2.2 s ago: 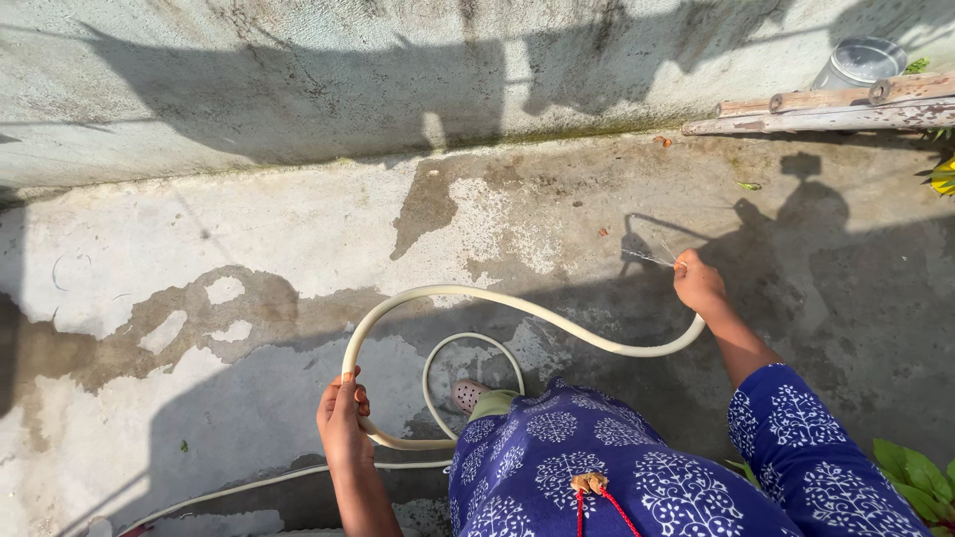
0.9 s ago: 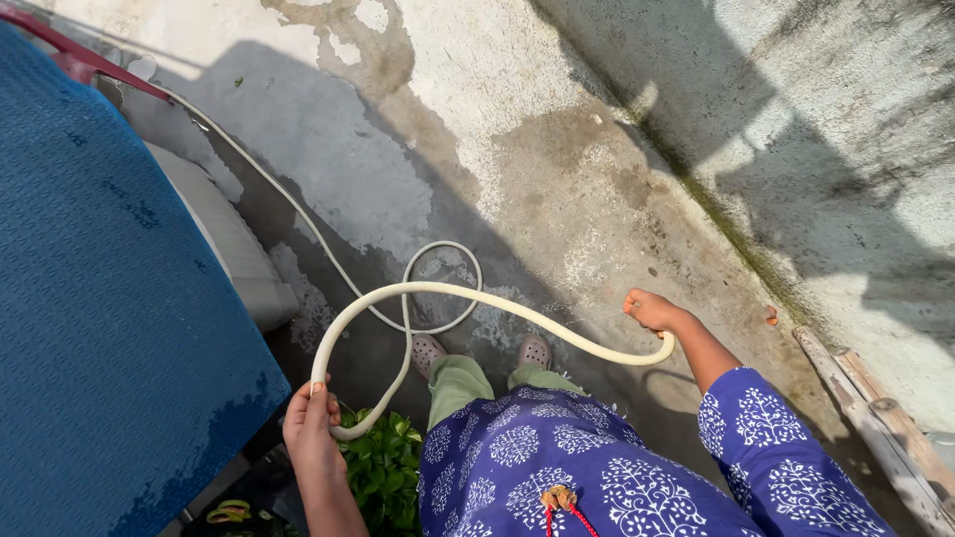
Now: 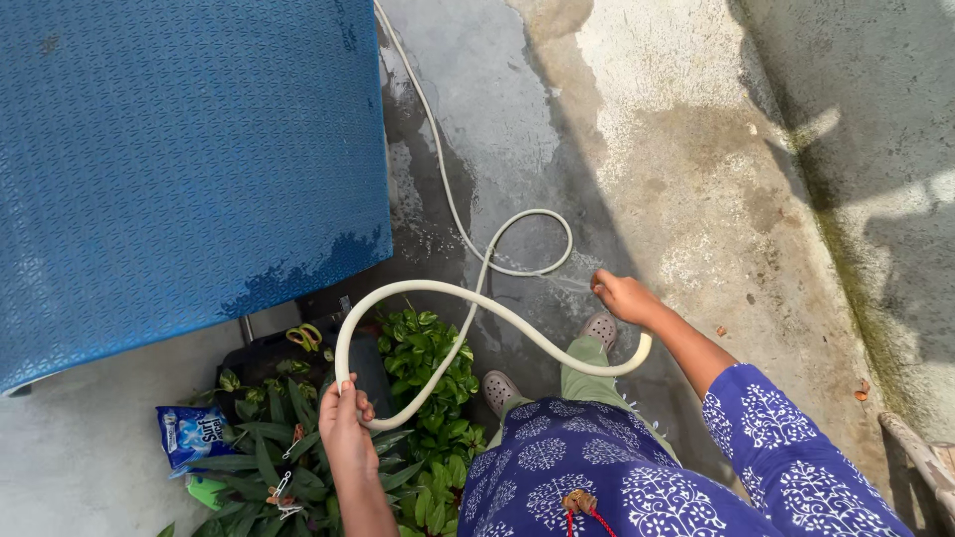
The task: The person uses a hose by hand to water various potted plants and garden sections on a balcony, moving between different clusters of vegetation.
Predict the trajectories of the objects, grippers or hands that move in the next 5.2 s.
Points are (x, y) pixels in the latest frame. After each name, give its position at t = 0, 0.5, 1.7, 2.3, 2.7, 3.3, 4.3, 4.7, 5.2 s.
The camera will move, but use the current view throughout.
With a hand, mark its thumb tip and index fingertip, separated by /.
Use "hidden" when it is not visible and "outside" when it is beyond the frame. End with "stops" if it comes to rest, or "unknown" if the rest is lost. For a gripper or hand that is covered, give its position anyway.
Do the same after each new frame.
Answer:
cream garden hose: (425, 285) (435, 309) (523, 205) (573, 139) (539, 39) outside outside outside outside
left hand: (346, 381)/(356, 376) (336, 399)/(345, 394) (476, 289)/(475, 287) (511, 201)/(507, 201) (460, 91)/(463, 93) (376, 36)/(380, 40) outside outside outside
right hand: (596, 287)/(594, 282) (673, 326)/(674, 316) (772, 220)/(776, 216) (858, 227)/(862, 229) (825, 101)/(827, 102) outside outside outside outside

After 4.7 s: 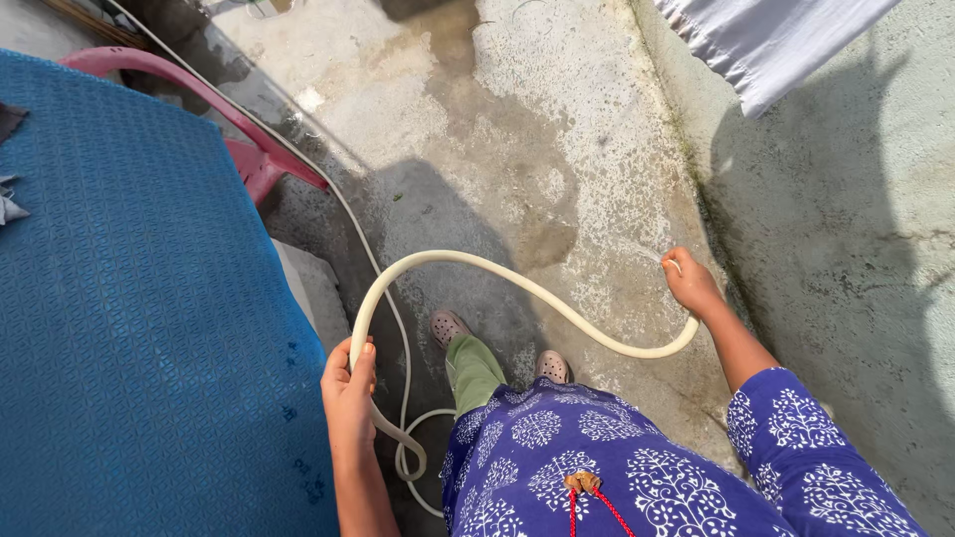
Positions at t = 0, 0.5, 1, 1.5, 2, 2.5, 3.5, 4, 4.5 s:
cream garden hose: (445, 255) (477, 171) (453, 162) (474, 142) (454, 144) (406, 133) (436, 26) (381, 14) outside
left hand: (369, 344)/(370, 337) (353, 200)/(359, 197) (341, 166)/(351, 167) (345, 145)/(352, 147) (343, 145)/(352, 147) (296, 155)/(307, 156) (318, 71)/(325, 77) (270, 48)/(279, 53) (262, 25)/(272, 31)
right hand: (661, 263)/(663, 260) (673, 306)/(676, 306) (655, 324)/(668, 327) (666, 296)/(673, 301) (637, 291)/(646, 294) (605, 214)/(614, 210) (644, 48)/(651, 46) (590, 32)/(596, 30) (613, 65)/(618, 65)

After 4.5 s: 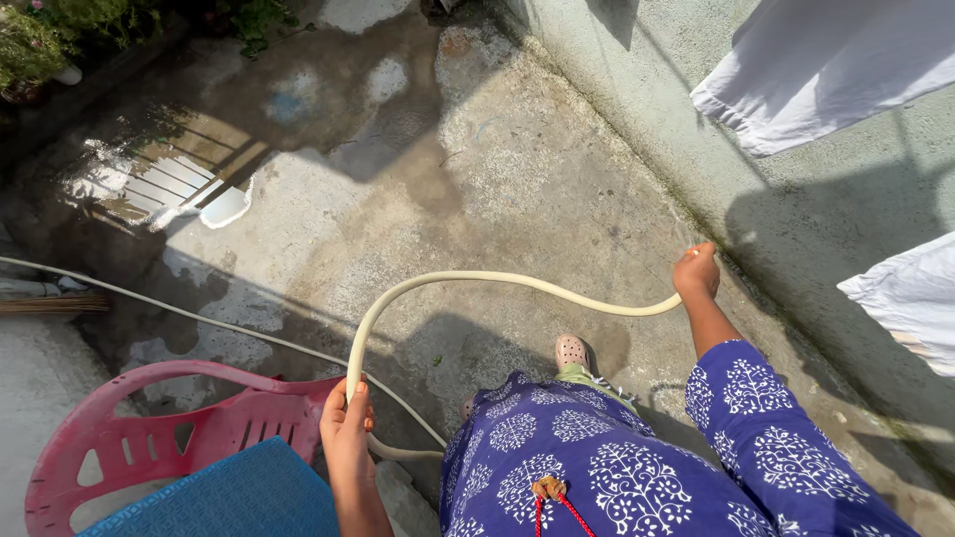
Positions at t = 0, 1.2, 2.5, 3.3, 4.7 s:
cream garden hose: (455, 274) (468, 296) (387, 372) (256, 348) (137, 168)
left hand: (360, 384)/(364, 376) (387, 393)/(390, 384) (414, 466)/(408, 459) (294, 415)/(289, 412) (108, 188)/(114, 194)
right hand: (688, 246)/(692, 244) (673, 245)/(677, 241) (504, 250)/(500, 245) (350, 219)/(349, 213) (312, 102)/(318, 104)

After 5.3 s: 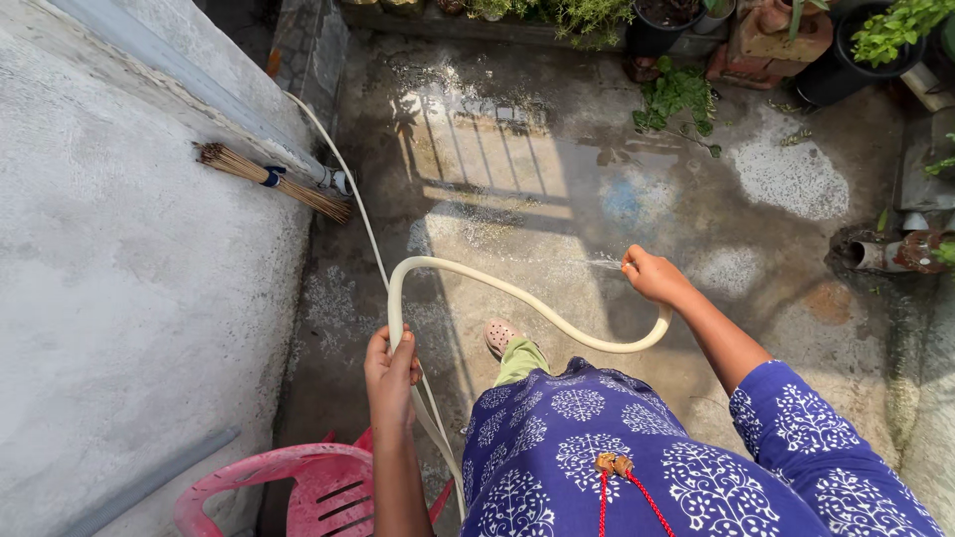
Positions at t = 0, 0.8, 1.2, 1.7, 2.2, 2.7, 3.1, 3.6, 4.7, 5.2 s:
cream garden hose: (436, 263) (332, 195) (355, 66) outside outside outside outside outside outside outside
left hand: (408, 333)/(408, 328) (312, 254)/(311, 255) (342, 106)/(341, 110) outside outside outside outside outside outside outside
right hand: (625, 268)/(628, 264) (498, 154)/(500, 149) (532, 43)/(535, 43) outside outside outside outside outside outside outside

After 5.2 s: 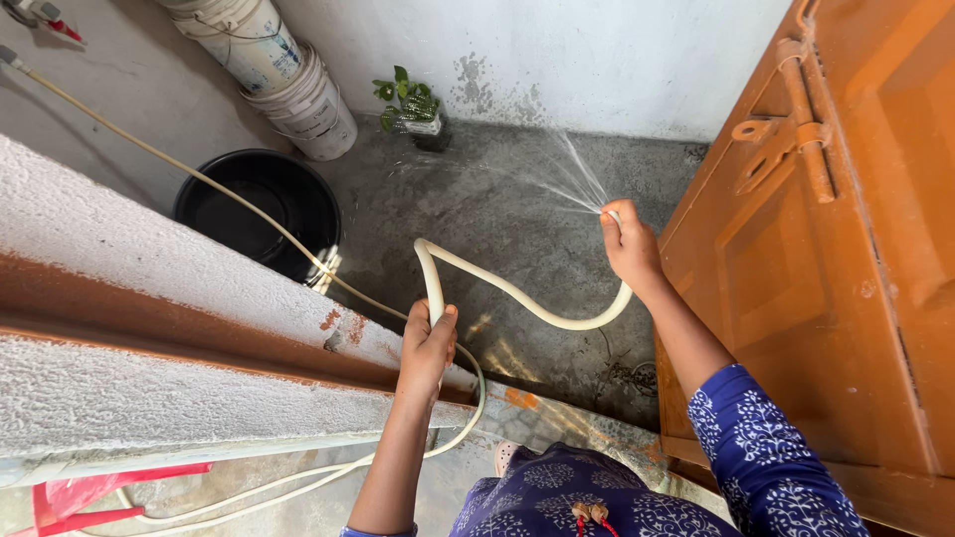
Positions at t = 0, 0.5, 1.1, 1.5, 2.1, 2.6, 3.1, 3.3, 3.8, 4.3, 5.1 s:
cream garden hose: (452, 258) (461, 252) (452, 262) (448, 264) (455, 302) (457, 328) (469, 316) (466, 332) (492, 410) (523, 493) outside
left hand: (451, 306)/(449, 315) (468, 305)/(462, 312) (457, 315)/(453, 321) (457, 320)/(452, 328) (465, 341)/(462, 345) (460, 371)/(456, 376) (440, 390)/(439, 391) (431, 406)/(429, 406) (413, 456)/(416, 457) (434, 517)/(441, 510) outside
right hand: (605, 217)/(608, 211) (608, 212)/(611, 206) (608, 210)/(612, 203) (615, 206)/(620, 201) (593, 240)/(596, 236) (589, 283)/(590, 278) (667, 351)/(668, 352) (640, 367)/(640, 366) outside outside outside

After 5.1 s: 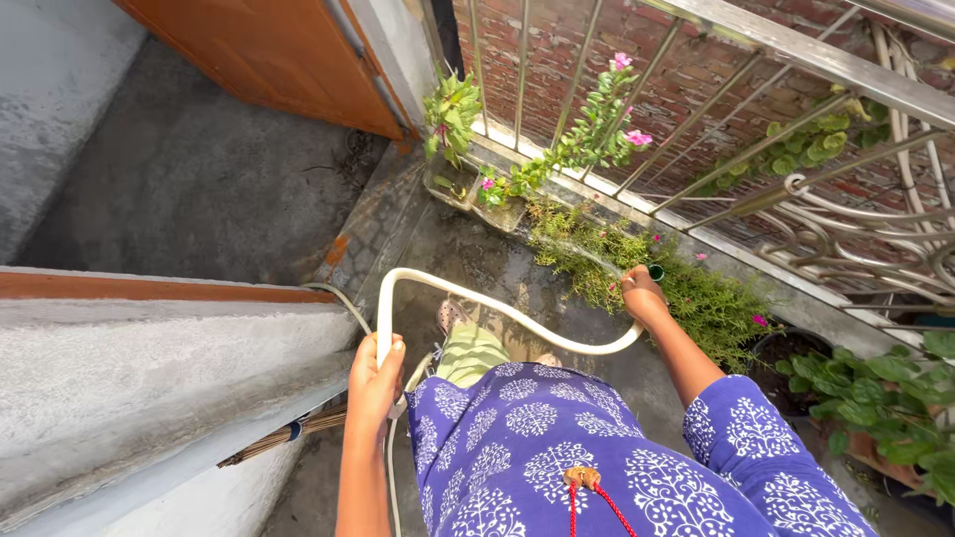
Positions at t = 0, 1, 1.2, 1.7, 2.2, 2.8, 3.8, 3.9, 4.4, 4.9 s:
cream garden hose: (430, 279) (459, 244) (466, 248) (466, 257) (514, 267) (522, 299) (504, 292) (496, 294) (482, 282) (472, 277)
left hand: (400, 344)/(401, 341) (388, 286)/(392, 283) (394, 287)/(396, 285) (399, 285)/(401, 283) (453, 300)/(455, 295) (476, 343)/(477, 337) (443, 344)/(445, 336) (438, 342)/(440, 334) (414, 328)/(417, 324) (396, 325)/(400, 321)
right hand: (623, 280)/(626, 281) (618, 351)/(622, 351) (604, 351)/(611, 350) (591, 367)/(597, 367) (633, 388)/(638, 389) (637, 412)/(639, 410) (635, 413)/(640, 414) (636, 409)/(642, 410) (631, 408)/(635, 406) (625, 407)/(627, 406)

